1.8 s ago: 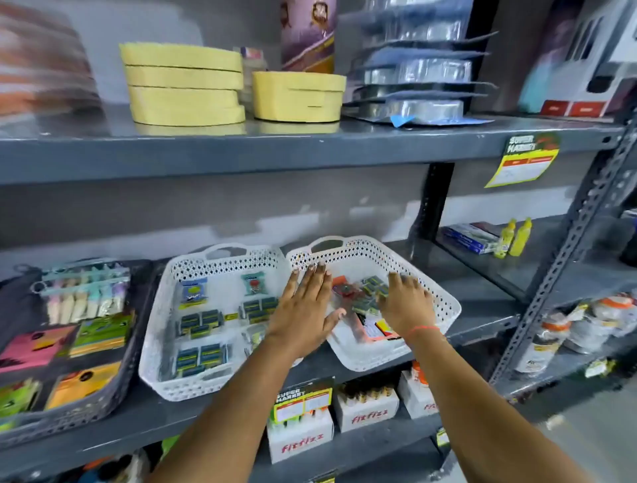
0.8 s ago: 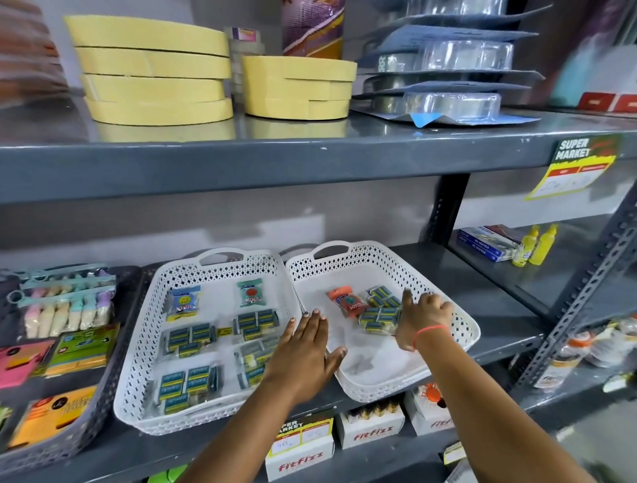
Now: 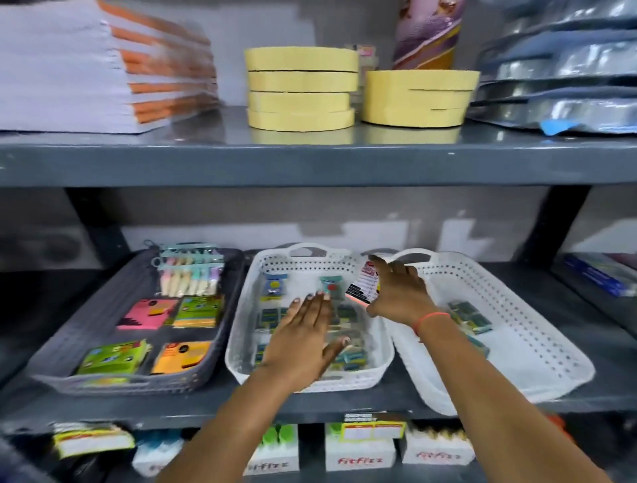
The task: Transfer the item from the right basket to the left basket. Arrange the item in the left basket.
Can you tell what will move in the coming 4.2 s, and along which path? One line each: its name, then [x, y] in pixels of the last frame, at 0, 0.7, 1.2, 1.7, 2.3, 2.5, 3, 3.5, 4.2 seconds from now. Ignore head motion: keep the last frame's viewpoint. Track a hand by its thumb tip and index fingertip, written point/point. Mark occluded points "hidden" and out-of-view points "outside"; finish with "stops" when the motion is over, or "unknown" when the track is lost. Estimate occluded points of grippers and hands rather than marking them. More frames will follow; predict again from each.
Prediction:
pink sticky notes pack: [364, 284] [148, 307] [135, 309] [142, 309] [149, 309] stops
clear pack of teal erasers: [477, 347] [477, 347] [477, 347] [477, 347] [477, 347] [477, 347] [452, 336] [425, 301] [270, 309]
left hand: [354, 337]/[328, 288] [82, 341]/[99, 304] [74, 341]/[85, 305] [94, 333]/[92, 301] [336, 350]/[322, 358] [390, 373]/[364, 333] [394, 392]/[366, 324] [338, 368]/[315, 341] [272, 344]/[262, 355]
right hand: [367, 309]/[372, 256] [151, 328]/[156, 288] [135, 333]/[142, 298] [159, 311]/[158, 299] [365, 281]/[367, 276] [416, 304]/[447, 306] [450, 352]/[464, 342] [410, 308]/[418, 309] [279, 325]/[276, 299]

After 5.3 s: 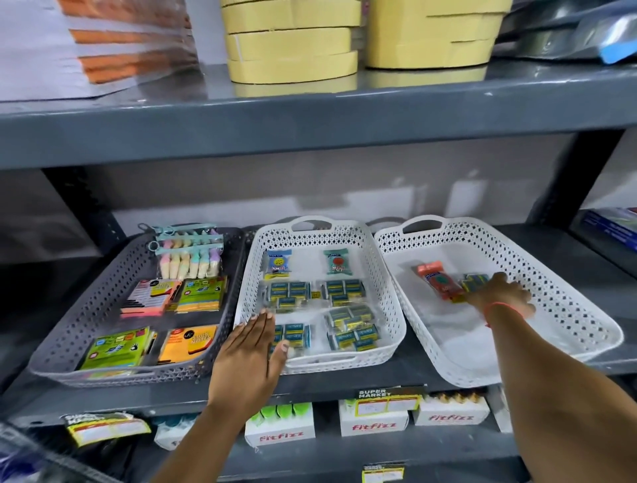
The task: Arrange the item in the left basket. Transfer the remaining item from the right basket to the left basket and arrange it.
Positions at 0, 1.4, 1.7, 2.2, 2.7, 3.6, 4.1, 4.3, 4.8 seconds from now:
clear pack of teal erasers: [476, 285] [338, 288] [338, 288] [338, 288] [338, 288] [338, 288] [338, 288] [338, 288] [347, 287]
orange eraser packet: [439, 281] hidden [427, 272] [338, 237] [332, 251] [337, 255] stops
clear pack of yellow-teal erasers: [349, 318] [349, 318] [349, 318] [349, 318] [349, 318] [345, 318] [330, 286] [335, 281] [346, 280]
left hand: [281, 328]/[270, 334] [279, 329]/[271, 332] [278, 330]/[271, 335] [277, 330]/[279, 336] [282, 348]/[278, 335] [279, 331]/[281, 339] [291, 309]/[292, 329] [299, 258]/[323, 288] [322, 257]/[328, 284]
right hand: [471, 294]/[500, 286] [412, 260]/[425, 256] [426, 276]/[440, 273] [334, 250]/[343, 239] [327, 260]/[331, 252] [343, 324]/[347, 312] [338, 287]/[337, 295] [353, 259]/[354, 271] [350, 266]/[343, 284]

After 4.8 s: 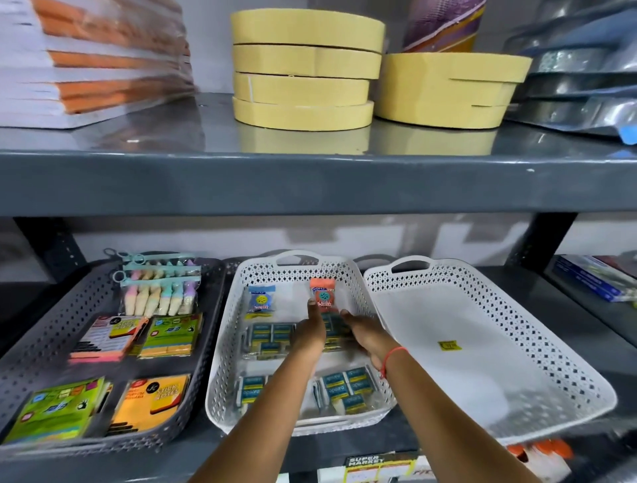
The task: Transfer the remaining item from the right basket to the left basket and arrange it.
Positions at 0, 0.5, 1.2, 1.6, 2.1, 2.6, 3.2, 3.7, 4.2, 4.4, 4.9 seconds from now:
clear pack of yellow-teal erasers: [336, 327] [329, 326] [324, 328] [329, 324] stops
left hand: [310, 298]/[314, 326] [301, 286]/[311, 302] [306, 269]/[316, 291] [281, 266]/[290, 287] [246, 300]/[246, 320] [248, 323]/[245, 335] [242, 352]/[219, 328] [229, 374]/[207, 332] [233, 375]/[210, 333] [242, 367]/[209, 338] [60, 314]/[89, 341]
right hand: [340, 309]/[332, 330] [337, 303]/[334, 304] [319, 304]/[319, 312] [322, 294]/[315, 305] [267, 325]/[272, 332] [266, 359]/[265, 364] [261, 315]/[271, 300] [250, 310]/[258, 288] [252, 305]/[251, 288] [253, 295]/[252, 278] [136, 318]/[126, 318]

